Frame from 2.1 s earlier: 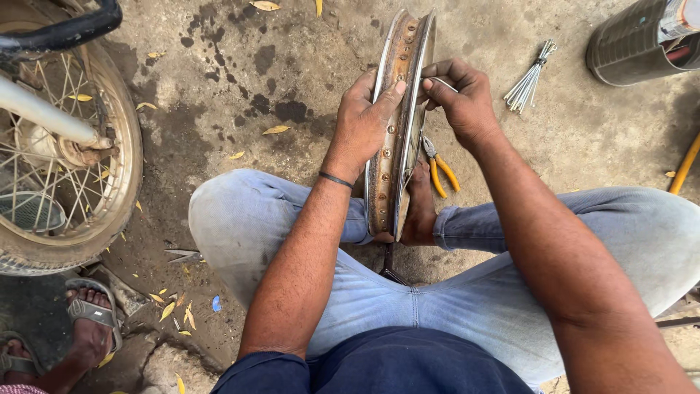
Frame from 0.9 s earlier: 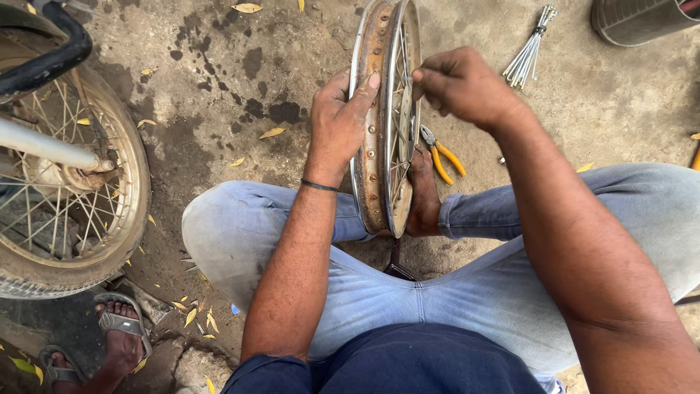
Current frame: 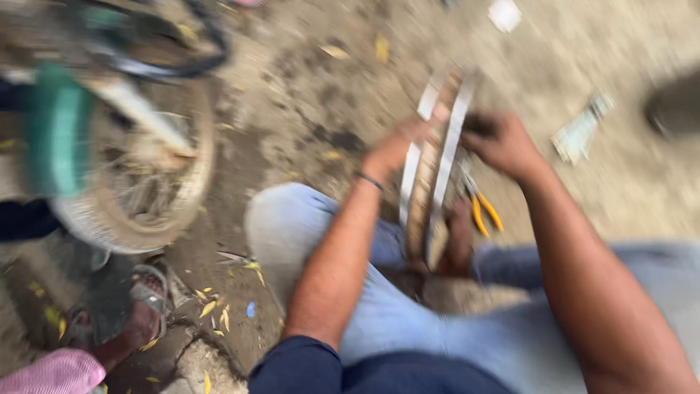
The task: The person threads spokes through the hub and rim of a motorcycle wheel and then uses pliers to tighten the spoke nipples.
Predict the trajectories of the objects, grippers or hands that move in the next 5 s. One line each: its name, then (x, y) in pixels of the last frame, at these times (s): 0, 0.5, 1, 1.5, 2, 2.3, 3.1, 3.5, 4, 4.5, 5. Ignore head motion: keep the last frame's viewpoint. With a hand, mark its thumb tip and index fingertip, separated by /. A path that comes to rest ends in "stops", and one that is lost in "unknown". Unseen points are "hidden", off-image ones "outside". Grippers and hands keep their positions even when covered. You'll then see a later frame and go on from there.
rusty spoked wheel rim with hub: (437, 170) (435, 164) (438, 160) (446, 145) (450, 122) (454, 104) (418, 187) stops
tied bundle of spokes: (581, 129) (581, 129) (581, 129) (581, 129) (572, 117) (583, 116) (475, 126) (498, 146) (537, 174) (524, 176) (559, 129)
straight silver spoke: hidden hidden hidden hidden hidden hidden hidden hidden (613, 143) outside (541, 133)
left hand: (436, 128)/(438, 129) (418, 109)/(426, 113) (419, 109)/(428, 117) (424, 104)/(414, 93) (442, 122)/(409, 72) (446, 109)/(422, 70) (484, 151)/(492, 149) (503, 168)/(499, 173) (524, 194)/(516, 178) (514, 194)/(502, 204) (522, 145)/(537, 128)
right hand: (462, 140)/(460, 128) (451, 159)/(457, 156) (457, 129)/(463, 132) (497, 124)/(508, 130) (565, 125)/(584, 122) (569, 130)/(597, 123) (494, 188)/(489, 163) (523, 143)/(530, 122) (649, 102)/(652, 117) (667, 103)/(637, 108) (639, 126)/(617, 120)

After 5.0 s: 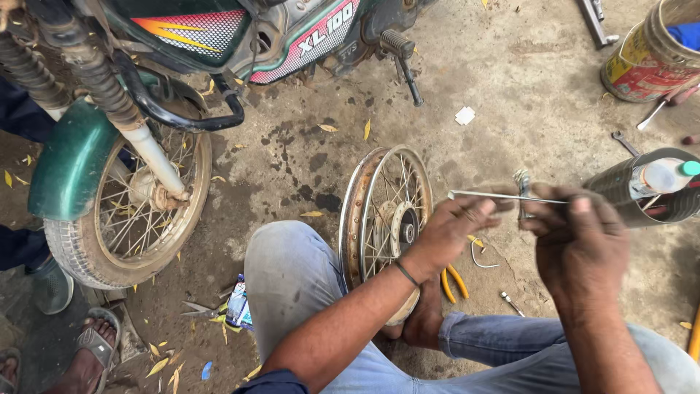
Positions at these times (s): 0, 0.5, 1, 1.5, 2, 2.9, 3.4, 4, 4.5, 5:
rusty spoked wheel rim with hub: (386, 228) (386, 228) (386, 228) (386, 228) (386, 228) (386, 228) (386, 228) (386, 228) (431, 211) (429, 214)
straight silver spoke: (509, 197) (446, 188) (440, 181) (447, 180) (456, 167) (540, 215) (439, 189) (372, 171) (365, 182) (365, 186)
left hand: (494, 203)/(506, 194) (453, 188)/(451, 172) (454, 193)/(454, 187) (461, 198)/(466, 192) (450, 186)/(448, 191) (493, 247)/(483, 259) (479, 226)/(477, 224) (390, 179)/(386, 182) (383, 185)/(390, 189) (380, 188)/(380, 196)
right hand: (582, 200)/(566, 194) (469, 233)/(459, 246) (461, 232)/(454, 243) (467, 231)/(459, 240) (466, 230)/(461, 236) (551, 192)/(542, 203) (484, 218)/(487, 212) (487, 200)/(495, 199) (456, 204)/(454, 212) (451, 211)/(450, 217)

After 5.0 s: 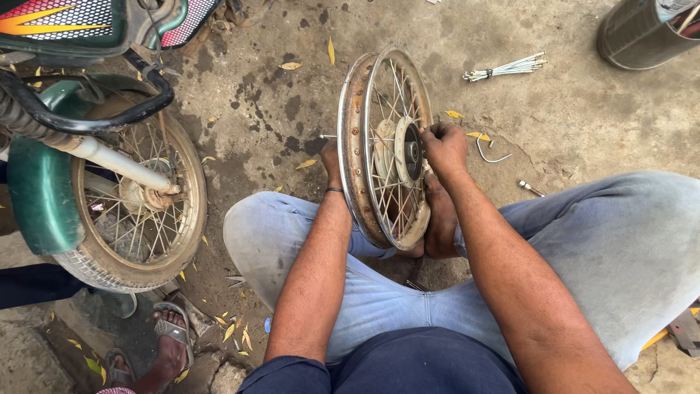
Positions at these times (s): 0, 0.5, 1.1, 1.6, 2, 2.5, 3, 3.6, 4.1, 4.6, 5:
rusty spoked wheel rim with hub: (385, 149) (384, 152) (381, 154) (373, 147) (390, 153) (401, 137) (369, 168) (352, 175) (323, 170) (326, 150) (312, 131)
straight silver spoke: (329, 137) (330, 138) (395, 139) (418, 133) (429, 115) hidden hidden hidden hidden hidden hidden
left hand: (345, 133)/(348, 141) (342, 137)/(350, 142) (368, 139)/(354, 143) (318, 108)/(332, 118) (351, 112)/(360, 109) (398, 162)/(400, 146) (448, 111)/(452, 96) (371, 103)/(386, 117) (385, 107)/(407, 112) (402, 105)/(413, 136) (397, 99)/(419, 123)
right hand: (422, 130)/(425, 136) (419, 134)/(423, 138) (401, 136)/(407, 142) (437, 120)/(445, 118) (441, 94)/(449, 95) (429, 91)/(419, 94) (444, 98)/(421, 99) (399, 115)/(397, 113) (406, 139)/(409, 130) (464, 106)/(449, 96) (437, 89)/(435, 87)

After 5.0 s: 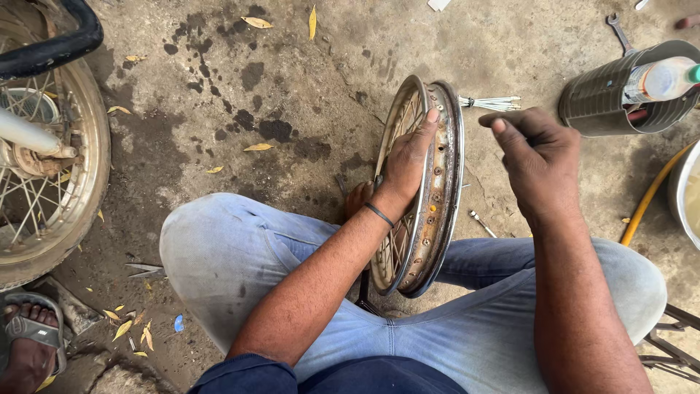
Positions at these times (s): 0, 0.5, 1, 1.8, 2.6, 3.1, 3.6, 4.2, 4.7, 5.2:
rusty spoked wheel rim with hub: (419, 187) (421, 187) (419, 187) (419, 197) (406, 186) (415, 186) (413, 186) (410, 182) (410, 184) (393, 181)
small metal spoke nipple: hidden (450, 131) (441, 143) hidden (415, 130) (425, 133) (422, 137) (419, 132) (418, 134) hidden
left hand: (432, 116)/(444, 145) (436, 119)/(450, 142) (437, 121)/(445, 153) (431, 116)/(445, 139) (397, 97)/(416, 115) (404, 100)/(424, 121) (402, 103)/(422, 119) (399, 101)/(421, 118) (400, 102)/(420, 118) (388, 102)/(392, 113)
right hand: (495, 124)/(488, 119) (460, 136)/(465, 130) (448, 150)/(454, 146) (443, 158)/(454, 146) (423, 145)/(416, 135) (422, 148)/(419, 127) (419, 150)/(413, 131) (417, 145)/(417, 131) (417, 147)/(416, 131) (452, 124)/(453, 119)

